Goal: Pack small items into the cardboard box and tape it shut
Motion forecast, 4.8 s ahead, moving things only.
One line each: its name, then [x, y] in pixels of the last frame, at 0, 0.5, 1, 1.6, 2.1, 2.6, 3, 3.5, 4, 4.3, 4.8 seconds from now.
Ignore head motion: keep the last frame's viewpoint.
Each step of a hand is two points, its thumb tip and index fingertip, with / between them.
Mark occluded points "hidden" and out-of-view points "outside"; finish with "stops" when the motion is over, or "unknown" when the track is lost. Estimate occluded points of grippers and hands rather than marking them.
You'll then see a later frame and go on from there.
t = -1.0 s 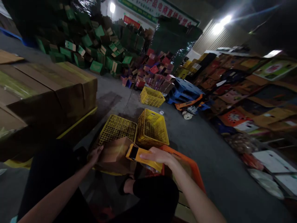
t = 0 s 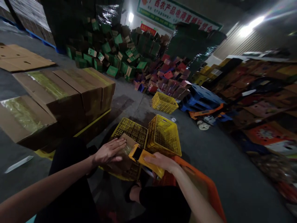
small brown cardboard box: [121, 156] [123, 157] [123, 155] [124, 158] [125, 157] [125, 158] [125, 160] [125, 160] [126, 157] [127, 159] [123, 157]
yellow-orange tape dispenser: [146, 160] [147, 161] [147, 162] [149, 166] [149, 168] [151, 172] [153, 176] [151, 175] [156, 178] [152, 177] [144, 172]
left hand: [121, 159]/[127, 144] [127, 175]/[134, 149] [127, 174]/[134, 149] [130, 175]/[136, 150] [131, 175]/[138, 151] [130, 178]/[138, 151] [130, 177]/[139, 154] [130, 181]/[143, 159] [131, 179]/[142, 157] [133, 173]/[141, 154] [125, 141]/[123, 145]
right hand: [145, 158]/[149, 167] [145, 159]/[149, 167] [147, 160]/[149, 168] [148, 164]/[152, 171] [150, 166]/[152, 174] [152, 170]/[153, 178] [154, 174]/[155, 180] [152, 174]/[153, 180] [158, 178]/[156, 183] [152, 177]/[153, 182] [145, 171]/[146, 177]

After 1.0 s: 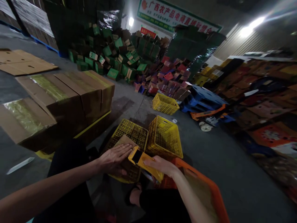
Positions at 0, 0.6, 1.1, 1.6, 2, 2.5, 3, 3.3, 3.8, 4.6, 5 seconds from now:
small brown cardboard box: [122, 157] [122, 159] [124, 158] [124, 159] [124, 162] [124, 162] [124, 159] [125, 161] [121, 159] [123, 163] [123, 166]
yellow-orange tape dispenser: [145, 164] [147, 167] [148, 170] [150, 173] [151, 177] [150, 177] [155, 180] [151, 179] [144, 174] [143, 168] [130, 157]
left hand: [125, 176]/[133, 150] [129, 177]/[135, 151] [130, 177]/[137, 152] [129, 180]/[137, 153] [129, 179]/[138, 155] [128, 183]/[141, 161] [130, 181]/[141, 158] [131, 175]/[140, 155] [124, 143]/[122, 146] [115, 147]/[114, 153] [117, 151]/[120, 142]
right hand: [145, 161]/[148, 169] [146, 165]/[150, 173] [149, 168]/[151, 176] [150, 172]/[152, 180] [153, 176]/[154, 183] [151, 176]/[152, 183] [157, 180]/[155, 186] [151, 179]/[152, 184] [144, 173]/[145, 179] [141, 168]/[147, 173] [126, 155]/[132, 161]

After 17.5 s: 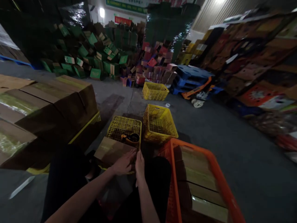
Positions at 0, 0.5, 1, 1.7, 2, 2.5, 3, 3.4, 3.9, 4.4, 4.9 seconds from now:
small brown cardboard box: [115, 154] [118, 154] [120, 157] [118, 156] [119, 156] [118, 157] [120, 156] [120, 156] [120, 156] [120, 157] [118, 157]
left hand: [132, 165]/[136, 152] [106, 149]/[103, 142] [111, 155]/[110, 145] [109, 155]/[111, 147] [113, 157]/[113, 149] [130, 164]/[133, 156] [106, 155]/[106, 146] [101, 153]/[104, 147] [103, 154]/[105, 147] [117, 159]/[117, 149] [129, 163]/[132, 154]

